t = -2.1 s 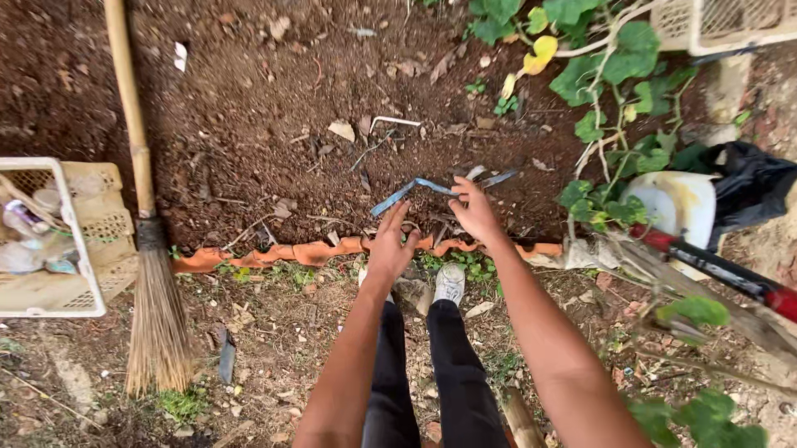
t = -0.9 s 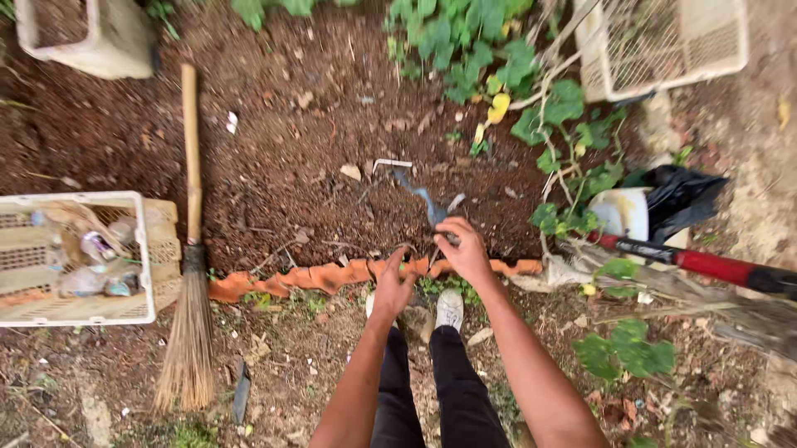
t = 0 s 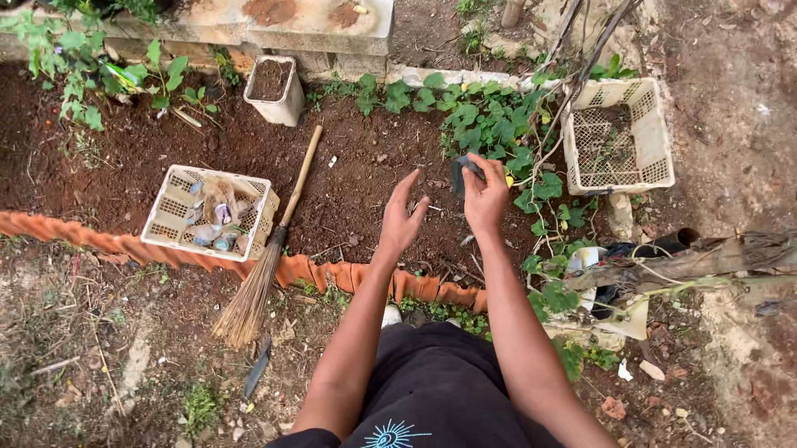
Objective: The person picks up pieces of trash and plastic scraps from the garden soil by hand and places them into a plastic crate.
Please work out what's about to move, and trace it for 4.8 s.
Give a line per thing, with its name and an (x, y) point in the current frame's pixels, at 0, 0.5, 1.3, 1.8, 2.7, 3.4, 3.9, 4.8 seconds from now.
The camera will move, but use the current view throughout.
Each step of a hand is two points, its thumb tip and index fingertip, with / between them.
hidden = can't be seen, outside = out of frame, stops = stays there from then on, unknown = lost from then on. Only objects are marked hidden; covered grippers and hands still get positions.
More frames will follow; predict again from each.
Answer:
blue plastic strip: (461, 171) (431, 222) (235, 298) (130, 373) outside outside outside (121, 167)
left hand: (427, 200)/(416, 170) (416, 230)/(407, 202) (229, 321)/(206, 302) (142, 398)/(114, 389) outside outside outside (91, 193)/(100, 173)
right hand: (465, 172)/(469, 157) (450, 207)/(454, 197) (252, 282)/(253, 274) (143, 361)/(143, 353) outside outside (5, 216)/(12, 216) (136, 195)/(143, 195)

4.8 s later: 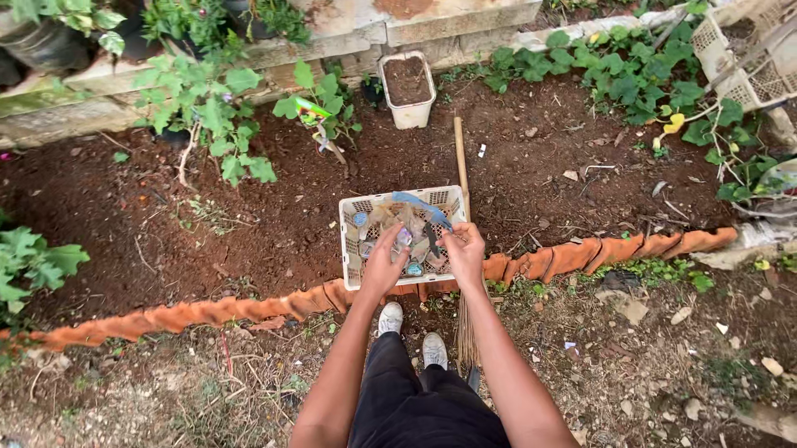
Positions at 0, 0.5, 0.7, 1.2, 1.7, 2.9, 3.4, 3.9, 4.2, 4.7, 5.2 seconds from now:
blue plastic strip: (423, 205) (434, 167) (443, 227) stops
left hand: (408, 249)/(400, 224) (405, 215)/(400, 197) (408, 219)/(404, 203) (407, 243)/(403, 227) (414, 200)/(419, 179) outside outside outside outside outside/(793, 141) (674, 174)/(662, 158)
right hand: (446, 232)/(451, 230) (445, 203)/(451, 199) (439, 218)/(446, 210) (437, 234)/(439, 233) (443, 199)/(448, 184) outside outside outside outside outside (658, 173)/(654, 161)

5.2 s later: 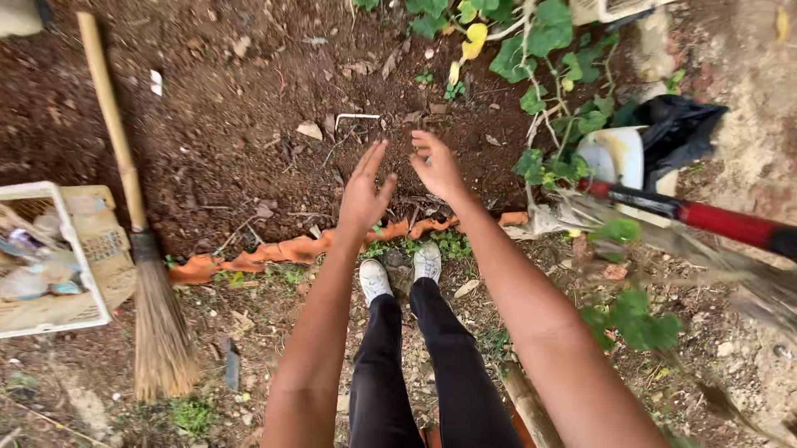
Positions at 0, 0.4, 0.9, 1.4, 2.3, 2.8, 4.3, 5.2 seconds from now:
small grey-white plastic scrap: (437, 161) (437, 161) (439, 139) (436, 147) (432, 253) hidden outside outside
left hand: (393, 175)/(384, 137) (396, 170)/(390, 142) (400, 174)/(391, 149) (396, 181)/(388, 156) (388, 255)/(368, 217) outside outside outside
right hand: (409, 155)/(412, 128) (423, 162)/(436, 141) (426, 169)/(441, 145) (424, 185)/(433, 158) (414, 235)/(413, 196) outside/(127, 436) outside outside

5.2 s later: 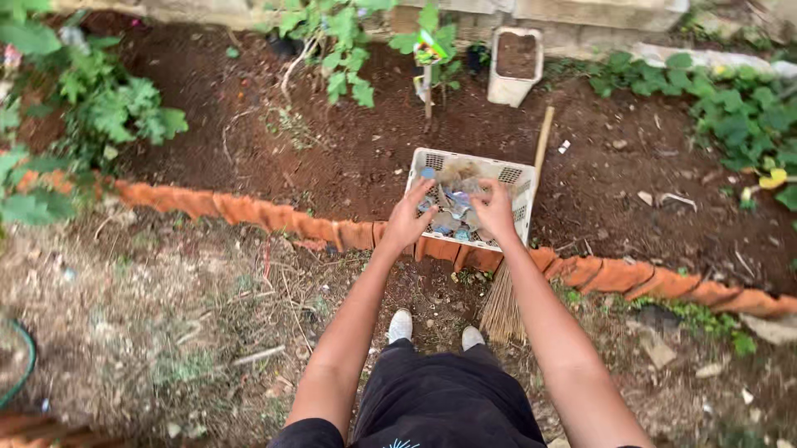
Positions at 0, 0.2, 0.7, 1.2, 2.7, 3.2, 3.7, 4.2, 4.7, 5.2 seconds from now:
small grey-white plastic scrap: (470, 190) (471, 187) (460, 204) hidden hidden hidden hidden hidden hidden hidden
bent white plastic straw: (679, 199) (679, 199) (679, 199) (679, 199) (679, 199) (679, 199) (679, 199) (679, 199) (632, 193) (673, 187)
left hand: (435, 207)/(432, 178) (433, 204)/(430, 172) (426, 212)/(427, 184) (456, 225)/(466, 202) (711, 317)/(738, 299) outside (771, 189)/(761, 168) (647, 196)/(640, 185) (633, 207)/(626, 201) (661, 200)/(647, 197)
right hand: (474, 197)/(480, 181) (470, 195)/(478, 180) (466, 209)/(474, 196) (475, 246)/(500, 213) (752, 337)/(776, 332) outside (793, 183)/(790, 168) (646, 200)/(646, 193) (631, 221)/(631, 205) (668, 216)/(670, 206)

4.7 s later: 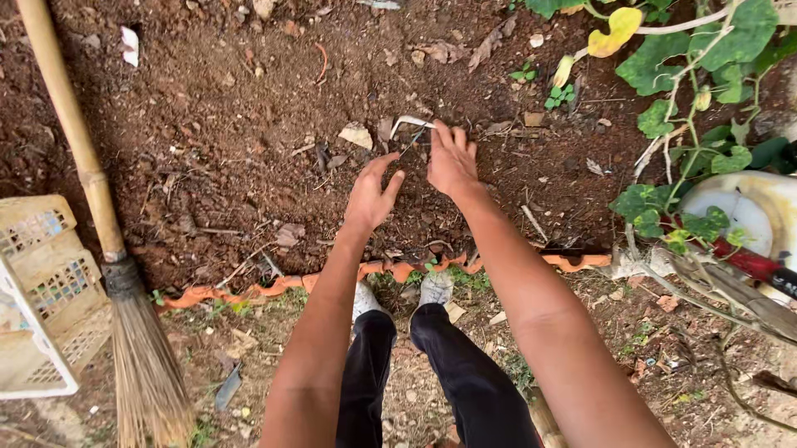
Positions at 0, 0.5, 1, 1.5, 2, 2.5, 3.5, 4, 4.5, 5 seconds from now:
bent white plastic straw: (412, 121) (427, 139) (431, 182) outside outside outside outside outside outside (45, 373)
left hand: (400, 172)/(395, 150) (375, 222)/(367, 194) outside/(282, 440) unknown
right hand: (436, 165)/(438, 128) (450, 200)/(457, 171) (522, 425)/(490, 394) unknown

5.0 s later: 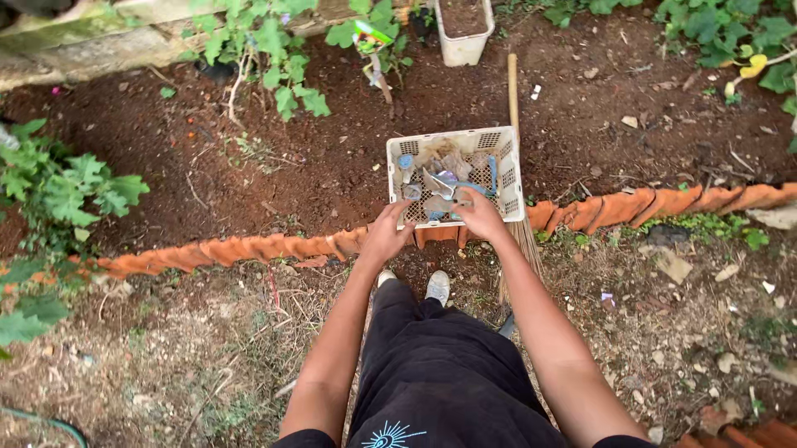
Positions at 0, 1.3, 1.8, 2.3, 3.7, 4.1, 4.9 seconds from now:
left hand: (413, 223)/(408, 199) (567, 239)/(594, 220) (667, 406)/(710, 408) (773, 438)/outside (750, 220)/(738, 190) (659, 192)/(642, 166) (652, 148)/(638, 120)
right hand: (453, 208)/(463, 187) (601, 266)/(635, 257) (687, 443)/outside outside outside (706, 152)/(705, 120) (690, 115)/(691, 86)

